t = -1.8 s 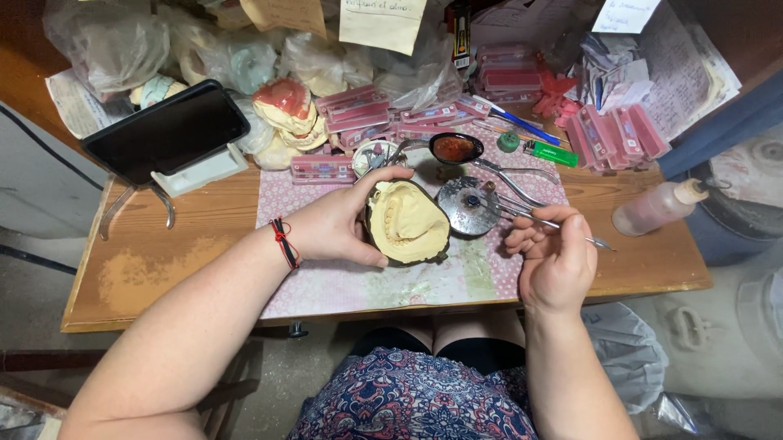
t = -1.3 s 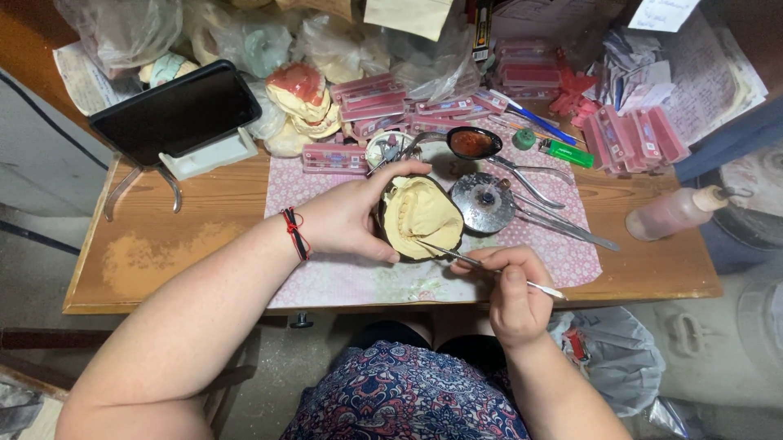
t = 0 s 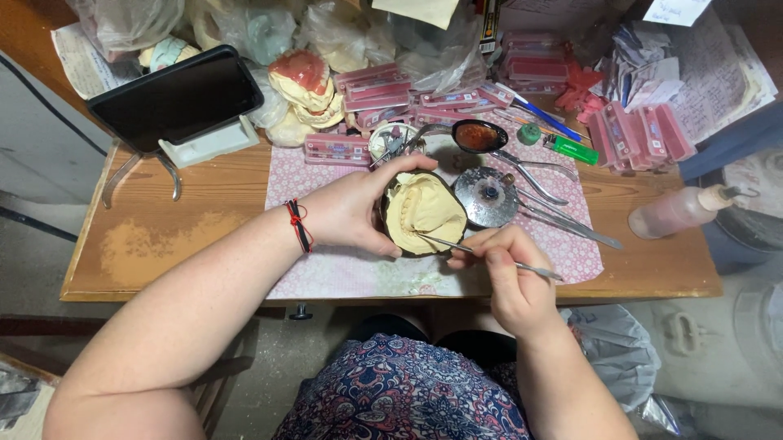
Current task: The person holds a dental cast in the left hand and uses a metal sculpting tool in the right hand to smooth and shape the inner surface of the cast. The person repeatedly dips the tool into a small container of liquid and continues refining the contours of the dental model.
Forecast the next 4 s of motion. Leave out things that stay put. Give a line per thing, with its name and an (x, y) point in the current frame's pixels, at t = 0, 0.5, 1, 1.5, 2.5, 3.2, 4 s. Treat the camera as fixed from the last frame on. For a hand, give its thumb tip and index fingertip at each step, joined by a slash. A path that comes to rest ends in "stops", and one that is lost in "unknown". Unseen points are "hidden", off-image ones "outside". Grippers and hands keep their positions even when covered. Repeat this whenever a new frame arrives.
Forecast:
metal sculpting tool: (487, 255) (477, 231) (476, 237) (474, 237) (484, 247) (493, 275) (499, 271)
right hand: (488, 248)/(473, 261) (466, 214)/(454, 234) (461, 222)/(442, 242) (465, 231)/(444, 233) (473, 233)/(451, 237) (490, 269)/(456, 263) (488, 263)/(459, 262)

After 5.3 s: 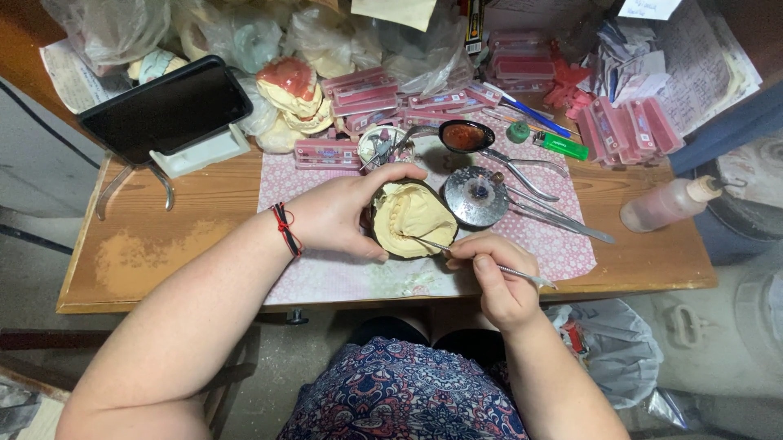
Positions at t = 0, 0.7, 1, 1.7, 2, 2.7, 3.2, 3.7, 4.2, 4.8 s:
metal sculpting tool: (477, 260) (491, 265) (480, 270) (555, 210) stops
left hand: (388, 259)/(425, 166) (387, 260)/(425, 166) (389, 260)/(422, 161) (382, 253)/(410, 160) (382, 259)/(406, 166) (389, 253)/(409, 163) (389, 253)/(414, 160) (381, 257)/(410, 173) stops
right hand: (477, 256)/(453, 257) (488, 257)/(462, 263) (464, 267)/(450, 266) (558, 197)/(536, 197) (574, 202)/(536, 198) (575, 196)/(546, 194) (568, 199)/(549, 194) (577, 200)/(548, 200) stops

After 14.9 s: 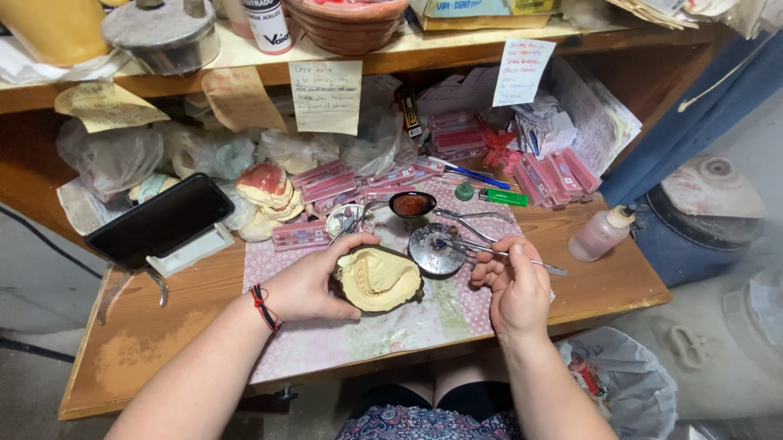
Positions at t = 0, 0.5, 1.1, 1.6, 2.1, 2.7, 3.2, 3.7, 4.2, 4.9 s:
metal sculpting tool: (508, 254) (507, 255) (508, 254) (507, 255) (448, 313) (441, 310) (438, 315) (410, 307) (405, 292) (408, 296)
right hand: (517, 246)/(499, 247) (518, 245)/(498, 246) (521, 245)/(500, 247) (527, 245)/(501, 248) (460, 306)/(444, 311) (452, 306)/(437, 312) (443, 311)/(430, 319) (397, 301)/(401, 312) (394, 280)/(391, 301) (399, 286)/(386, 298)

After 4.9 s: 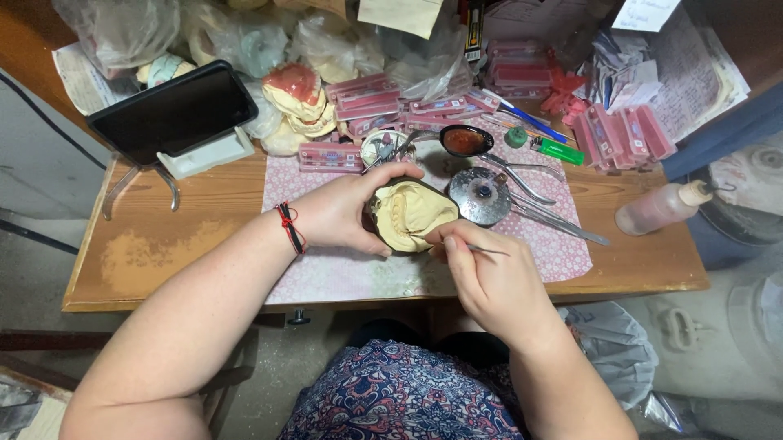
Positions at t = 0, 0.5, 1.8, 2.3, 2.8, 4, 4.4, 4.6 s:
metal sculpting tool: (459, 244) (461, 231) (479, 265) (481, 263) (488, 269) (550, 210) stops
left hand: (393, 257)/(423, 165) (391, 256)/(423, 166) (385, 256)/(422, 172) (386, 258)/(423, 173) (385, 255)/(421, 168) (378, 260)/(404, 178) (378, 260)/(412, 184) (378, 263)/(410, 184)
right hand: (452, 233)/(431, 243) (452, 222)/(432, 231) (477, 262)/(446, 254) (477, 258)/(447, 253) (487, 265)/(460, 269) (567, 205)/(541, 196) (570, 206)/(546, 203) (572, 204)/(547, 201)

